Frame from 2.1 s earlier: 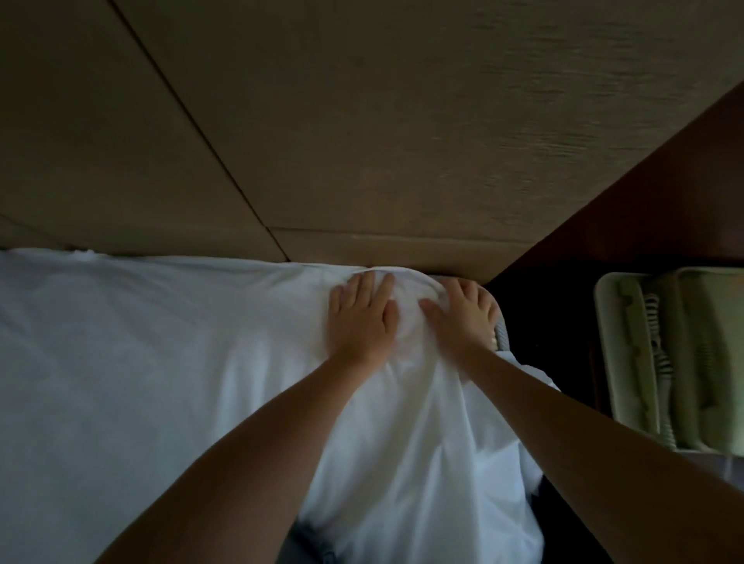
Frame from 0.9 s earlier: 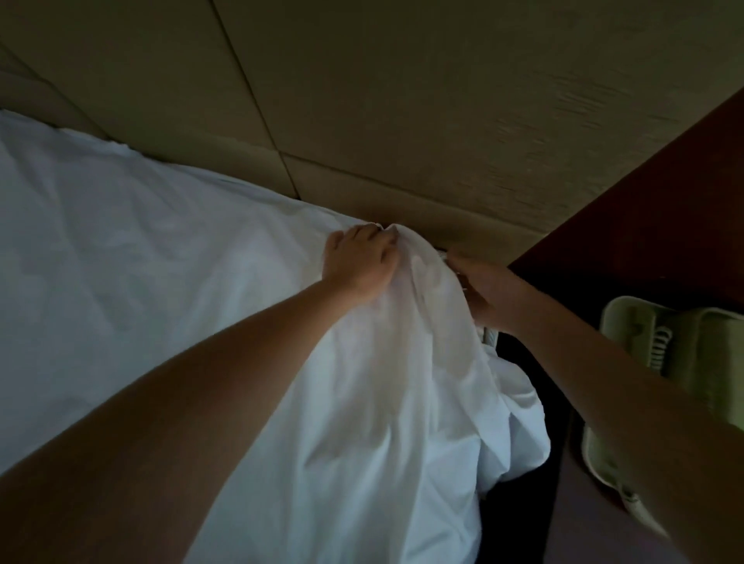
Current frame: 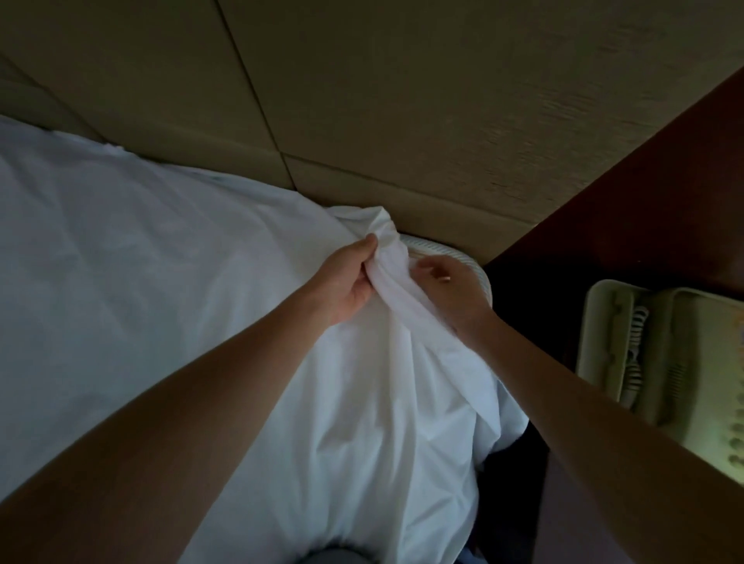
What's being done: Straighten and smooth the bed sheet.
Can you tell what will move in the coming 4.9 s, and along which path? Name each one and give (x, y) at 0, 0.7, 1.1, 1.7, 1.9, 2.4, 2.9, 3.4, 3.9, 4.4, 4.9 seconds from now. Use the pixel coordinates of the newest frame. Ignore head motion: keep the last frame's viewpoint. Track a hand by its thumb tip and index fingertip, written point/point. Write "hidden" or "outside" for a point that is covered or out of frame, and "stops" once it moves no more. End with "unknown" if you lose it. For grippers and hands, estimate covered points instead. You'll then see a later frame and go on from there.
white bed sheet: (221, 291) (224, 300) (235, 297) (222, 273) (210, 267) (254, 357) (239, 336) (220, 320) (194, 304) (163, 305) (154, 295)
left hand: (378, 239)/(397, 243) (421, 242)/(421, 251) (428, 258)/(424, 235) (377, 242)/(367, 218) (376, 234)/(366, 221) (312, 215)/(312, 205) (234, 188)/(236, 191) (237, 187)/(244, 194) (202, 174)/(210, 185) (135, 156)/(139, 168) (104, 147)/(114, 155)
right hand: (412, 269)/(409, 268) (487, 205)/(485, 232) (426, 274)/(432, 259) (389, 255)/(407, 237) (386, 243)/(403, 239) (333, 238)/(355, 226) (261, 209)/(273, 212) (223, 188)/(245, 200) (199, 172)/(216, 184) (136, 174)/(146, 167) (119, 174)/(118, 160)

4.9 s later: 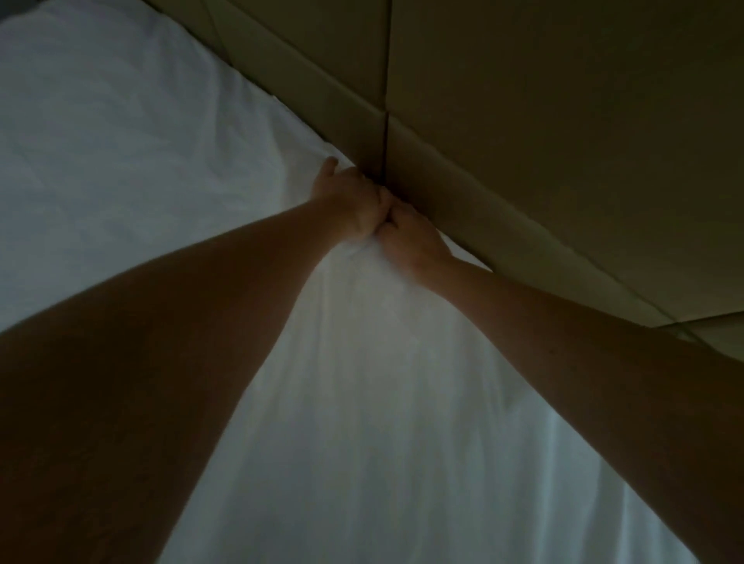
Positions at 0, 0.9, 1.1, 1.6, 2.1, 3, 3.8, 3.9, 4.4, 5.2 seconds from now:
white bed sheet: (343, 361) (350, 366) (361, 414) (429, 464) (411, 392) outside outside outside outside outside
left hand: (379, 184)/(370, 187) (391, 198)/(378, 196) (478, 283)/(469, 264) (548, 310)/(519, 304) (619, 393)/(593, 359) outside outside outside outside outside
right hand: (379, 218)/(375, 197) (393, 222)/(397, 203) (470, 305)/(479, 288) (558, 344)/(545, 324) (691, 429)/(650, 410) outside outside outside outside outside

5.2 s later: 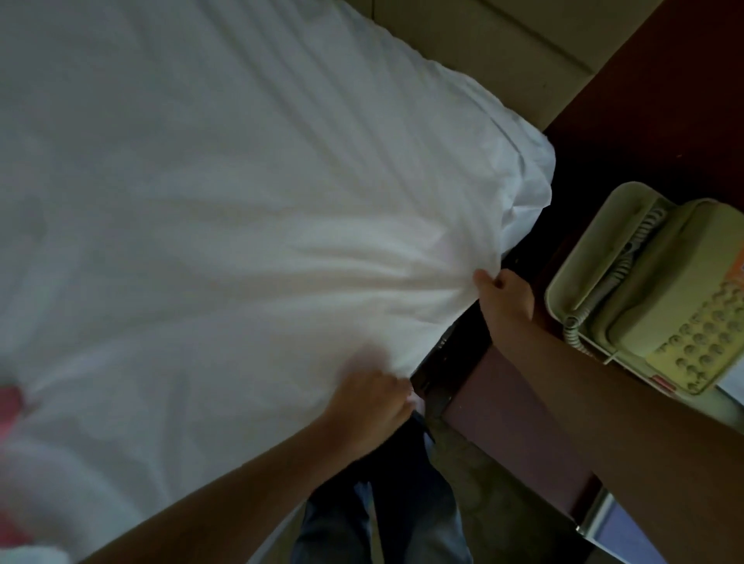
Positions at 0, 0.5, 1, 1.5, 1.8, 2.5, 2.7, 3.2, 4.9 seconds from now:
white bed sheet: (244, 244) (211, 250) (188, 258) (178, 241) (174, 244) (142, 257) (123, 256) (85, 244) outside
left hand: (400, 423)/(379, 416) (368, 324)/(366, 315) (361, 318)/(347, 326) (266, 310)/(270, 289) (204, 328)/(212, 317) (197, 338)/(207, 331) (180, 352)/(181, 352) (8, 305)/outside outside
right hand: (479, 268)/(485, 291) (424, 287)/(430, 302) (414, 247)/(458, 229) (287, 308)/(320, 282) (253, 335)/(266, 302) (214, 349)/(236, 335) (198, 387)/(217, 356) (81, 371)/(111, 330) outside

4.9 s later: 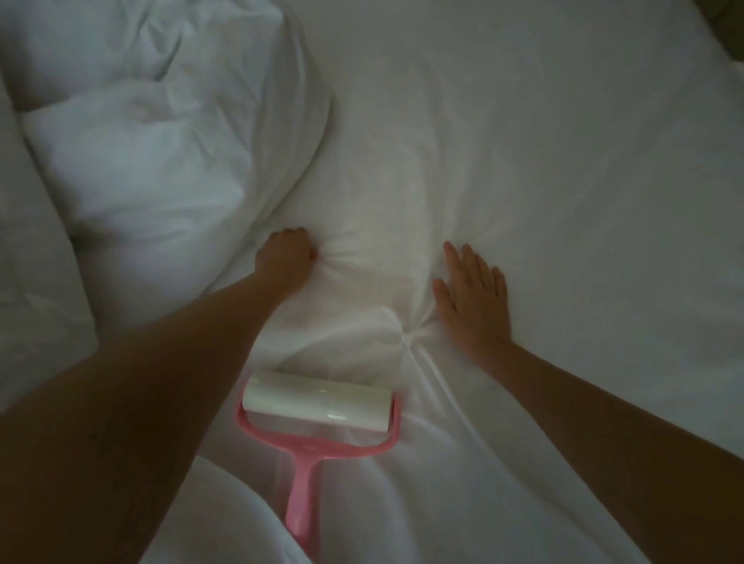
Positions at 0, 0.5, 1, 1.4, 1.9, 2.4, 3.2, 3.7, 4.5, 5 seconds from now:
white bed sheet: (465, 221) (426, 242) (414, 217) (419, 230) (437, 261) (480, 237) (433, 384) (438, 427) (507, 530) (532, 490)
pink lint roller: (316, 421) (316, 421) (316, 421) (316, 421) (333, 432) (315, 196) (336, 212) stops
white duvet: (139, 186) (109, 174) (72, 158) stops
right hand: (439, 282)/(447, 243) (327, 308)/(333, 276) (309, 327)/(329, 324) (288, 327)/(303, 340) (408, 303)/(409, 291) (455, 282)/(449, 269) (494, 424)/(500, 429) outside outside outside

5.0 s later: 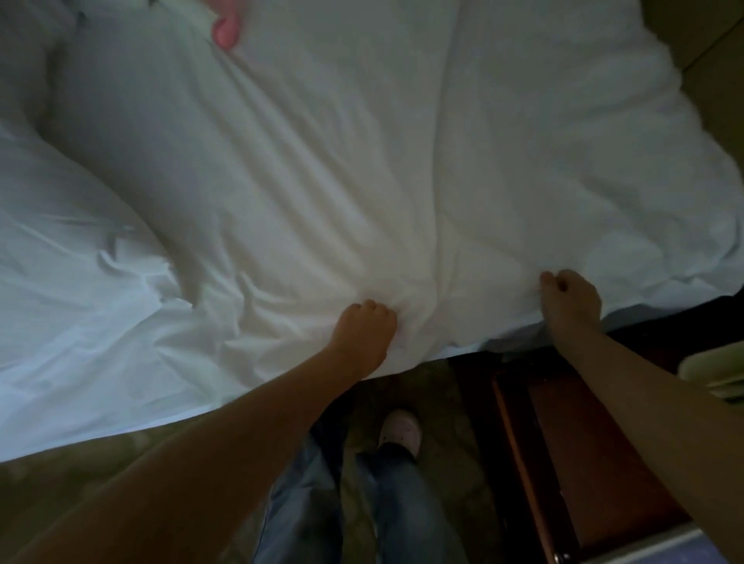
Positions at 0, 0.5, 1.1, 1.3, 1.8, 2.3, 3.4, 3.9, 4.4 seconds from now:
white bed sheet: (372, 186) (402, 167) (422, 154) (428, 132) (474, 89) (512, 60) (587, 37) (590, 21) (579, 43)
left hand: (378, 320)/(385, 312) (499, 280)/(472, 278) (554, 268)/(537, 272) (557, 275)/(532, 273) (659, 140)/(634, 150) (715, 92)/(663, 91) (695, 82)/(656, 90) (680, 73)/(655, 81) (688, 83)/(669, 72)
right hand: (553, 277)/(552, 297) (632, 240)/(635, 262) (741, 227)/(726, 243) outside (643, 213)/(650, 223) outside outside outside (707, 170)/(715, 179)

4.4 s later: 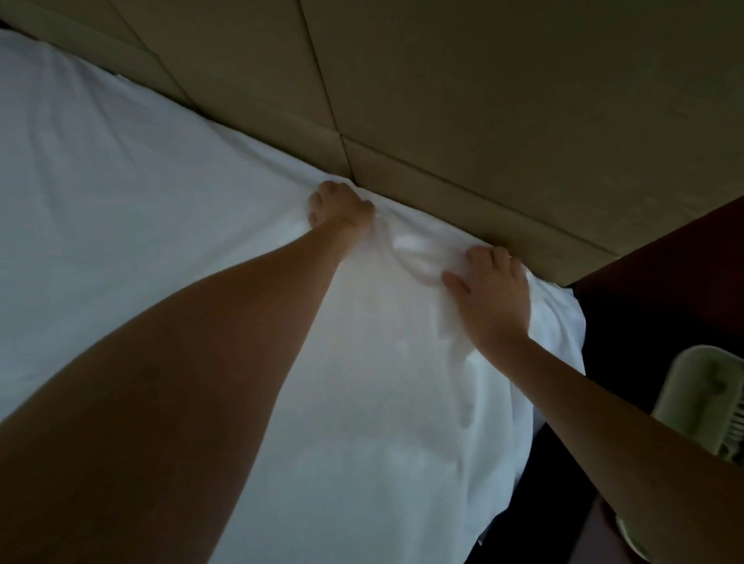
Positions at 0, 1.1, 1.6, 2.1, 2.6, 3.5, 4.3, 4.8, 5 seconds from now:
white bed sheet: (232, 244) (278, 330) (235, 300) (233, 292) (286, 307) (282, 265) (293, 307) (312, 311) (306, 298)
left hand: (360, 195)/(340, 189) (301, 177)/(291, 173) (260, 154)/(263, 154) (221, 147)/(218, 132) (332, 185)/(303, 176) (472, 272)/(480, 247) (535, 309)/(532, 267) (529, 301)/(531, 265) (536, 302)/(529, 267)
right hand: (447, 271)/(465, 259) (344, 240)/(360, 216) (265, 198)/(287, 179) (270, 178)/(290, 170) (337, 199)/(359, 197) (483, 289)/(495, 272) (604, 287)/(589, 281) (533, 295)/(519, 297) (536, 293)/(528, 290)

